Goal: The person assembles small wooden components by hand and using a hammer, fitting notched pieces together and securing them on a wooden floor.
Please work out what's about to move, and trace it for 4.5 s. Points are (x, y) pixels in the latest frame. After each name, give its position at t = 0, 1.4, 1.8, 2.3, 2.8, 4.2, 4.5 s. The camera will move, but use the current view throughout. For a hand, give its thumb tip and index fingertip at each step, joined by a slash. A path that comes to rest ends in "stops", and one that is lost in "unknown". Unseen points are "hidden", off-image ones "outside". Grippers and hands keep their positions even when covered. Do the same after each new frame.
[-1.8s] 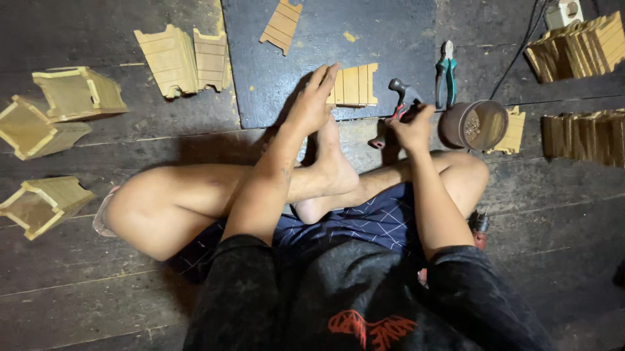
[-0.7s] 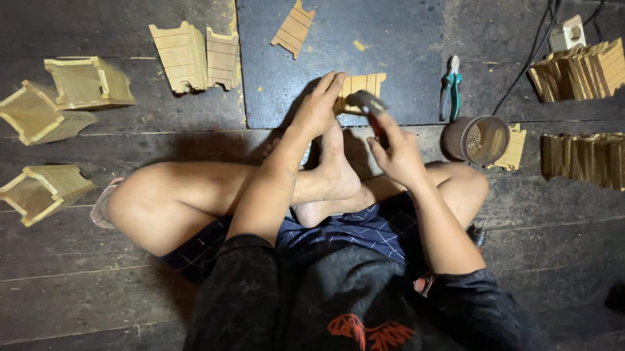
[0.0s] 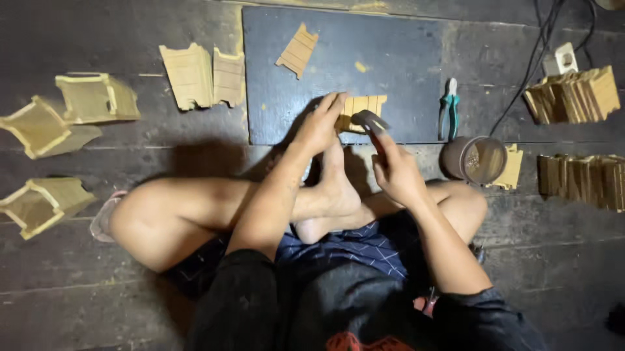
claw hammer with red and black handle: (377, 134) (369, 140) (364, 146) (427, 162) (437, 168) stops
small tapered wooden box: (361, 109) (361, 109) (361, 110) (364, 119) (366, 123) (419, 176) (420, 180)
left hand: (333, 130)/(346, 94) (332, 127)/(345, 96) (334, 124)/(342, 94) (359, 115)/(345, 61) (354, 119)/(335, 74) (395, 215)/(442, 141) (387, 211)/(439, 143)
right hand: (376, 160)/(375, 132) (370, 165)/(372, 142) (368, 166)/(364, 144) (412, 174)/(433, 151) (399, 165)/(427, 141) (397, 213)/(459, 144) (393, 215)/(451, 145)

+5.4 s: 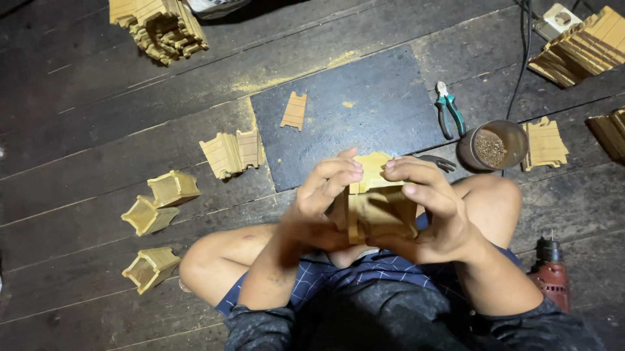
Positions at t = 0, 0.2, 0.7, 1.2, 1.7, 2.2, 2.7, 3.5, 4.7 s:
small tapered wooden box: (379, 200) (381, 200) (363, 140) (349, 136) (349, 131) (352, 147) (352, 145) stops
left hand: (374, 238)/(362, 175) (376, 218)/(365, 174) (352, 154)/(368, 121) (343, 159)/(333, 111) (355, 157)/(337, 126) (353, 167)/(338, 124) (342, 134)/(326, 121) (342, 130)/(334, 134) (337, 126)/(343, 126)
right hand: (371, 239)/(405, 192) (375, 237)/(405, 186) (356, 170)/(373, 117) (348, 161)/(368, 131) (352, 176)/(357, 152) (360, 165)/(356, 129) (350, 165)/(357, 133) (383, 150)/(395, 125) (490, 149)/(493, 146)

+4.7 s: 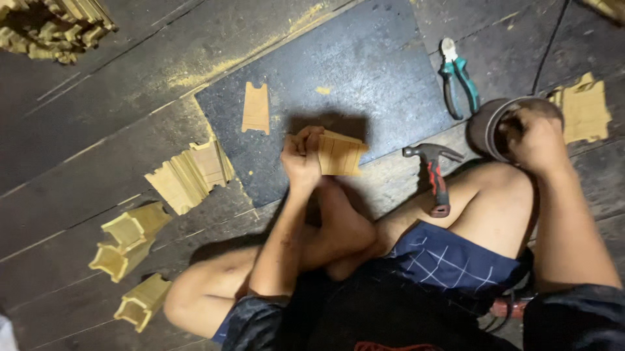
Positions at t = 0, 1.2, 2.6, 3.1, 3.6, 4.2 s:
claw hammer with red and black handle: (434, 175) (434, 175) (434, 175) (434, 175) (434, 175) (420, 167)
left hand: (312, 136)/(320, 133) (319, 131)/(312, 147) (317, 133)/(311, 147) (316, 134)/(311, 146) (320, 133)/(310, 146) (318, 141)/(312, 153)
right hand: (508, 128)/(512, 122) (371, 139)/(376, 135) (335, 143)/(346, 149) (336, 142)/(349, 150) (340, 152)/(345, 145) (417, 185)/(422, 170)

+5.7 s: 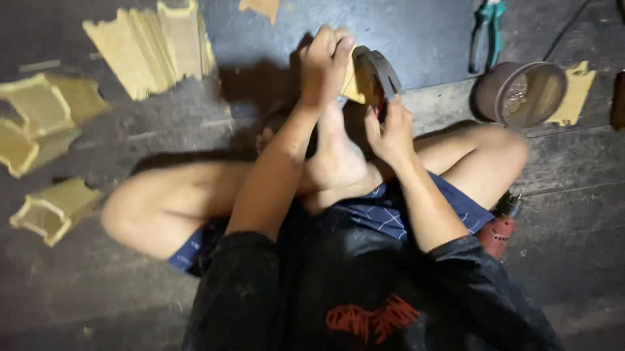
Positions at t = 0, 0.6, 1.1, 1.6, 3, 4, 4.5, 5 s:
claw hammer with red and black handle: (382, 95) (381, 93) (390, 93) (427, 116) (412, 112) stops
small tapered wooden box: (353, 78) (356, 77) (362, 76) (363, 80) (350, 67) (353, 59) stops
left hand: (348, 39)/(339, 51) (348, 40)/(340, 53) (344, 37)/(328, 61) (354, 52)/(329, 5) (331, 38)/(307, 14) (326, 73)/(322, 54) (320, 78)/(318, 73) (324, 78)/(318, 73)
right hand: (372, 109)/(381, 98) (373, 114)/(379, 80) (376, 112)/(387, 111) (408, 132)/(435, 109) (497, 94)/(513, 78) (493, 89)/(497, 86) (505, 92)/(507, 91) (532, 89)/(519, 75)

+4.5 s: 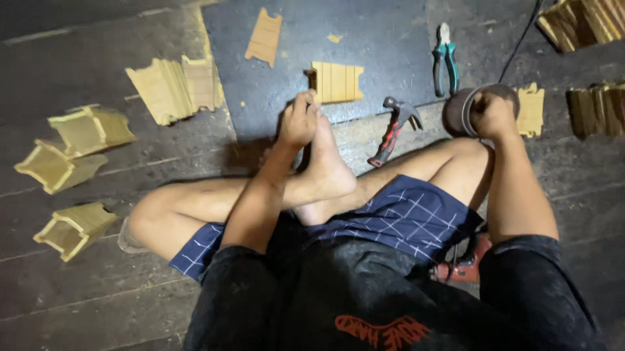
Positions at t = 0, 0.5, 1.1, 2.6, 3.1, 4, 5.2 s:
small tapered wooden box: (336, 82) (336, 82) (336, 82) (340, 86) (348, 90) stops
left hand: (313, 104)/(311, 101) (317, 104)/(312, 100) (327, 101)/(320, 93) (322, 105)/(311, 113) (324, 106)/(318, 105) stops
right hand: (476, 111)/(478, 111) (497, 106)/(484, 95) (489, 100)/(500, 103) (335, 104)/(349, 93) (411, 88)/(426, 71) (484, 98)/(485, 97) (335, 107)/(342, 107)

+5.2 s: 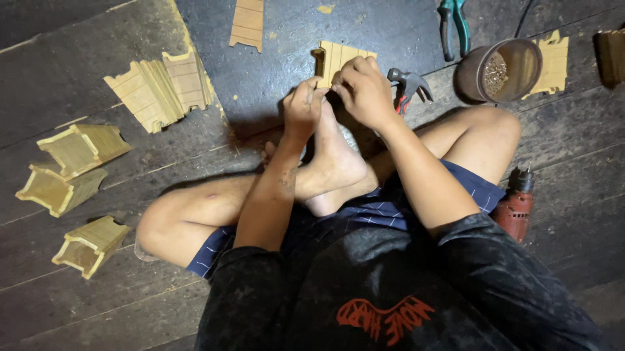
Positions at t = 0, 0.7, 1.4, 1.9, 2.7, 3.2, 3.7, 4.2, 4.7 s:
claw hammer with red and black handle: (404, 96) (419, 92) (376, 99) (385, 105) (364, 105) (372, 103) (392, 111) (417, 97) (441, 108)
small tapered wooden box: (342, 64) (346, 64) (344, 60) (344, 60) (346, 59) (338, 60) (344, 60) (347, 61) (399, 158)
left hand: (326, 86)/(320, 81) (329, 86)/(324, 79) (325, 86)/(322, 75) (326, 85)/(324, 80) (329, 86)/(325, 77) (324, 85)/(319, 75) (327, 85)/(317, 96) (344, 87)/(330, 68) (400, 209)/(365, 144)
right hand: (334, 88)/(341, 86) (397, 106)/(413, 87) (365, 120)/(367, 101) (367, 124)/(377, 121) (357, 123)/(362, 109) (363, 124)/(371, 106) (381, 135)/(396, 99) (401, 114)/(443, 70) (389, 192)/(419, 121)

